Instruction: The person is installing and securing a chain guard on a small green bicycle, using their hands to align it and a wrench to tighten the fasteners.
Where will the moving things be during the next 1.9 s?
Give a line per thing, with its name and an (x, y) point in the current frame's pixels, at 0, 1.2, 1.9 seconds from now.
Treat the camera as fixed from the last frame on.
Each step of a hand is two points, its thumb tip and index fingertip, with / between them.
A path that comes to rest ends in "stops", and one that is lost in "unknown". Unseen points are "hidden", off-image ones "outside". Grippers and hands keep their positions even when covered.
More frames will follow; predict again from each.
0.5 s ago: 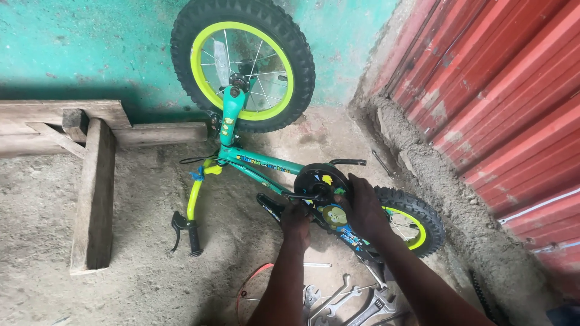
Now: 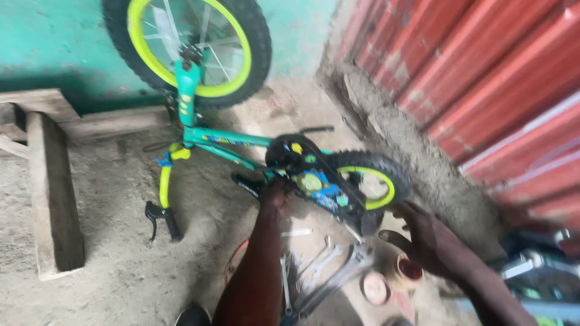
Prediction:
black chain guard with cartoon stickers: (314, 182) (311, 180) (255, 197)
left hand: (281, 177)/(283, 176) (333, 208)/(331, 205) (254, 218)/(267, 225)
right hand: (386, 232)/(388, 209) (377, 212)/(370, 212) (342, 275)/(341, 280)

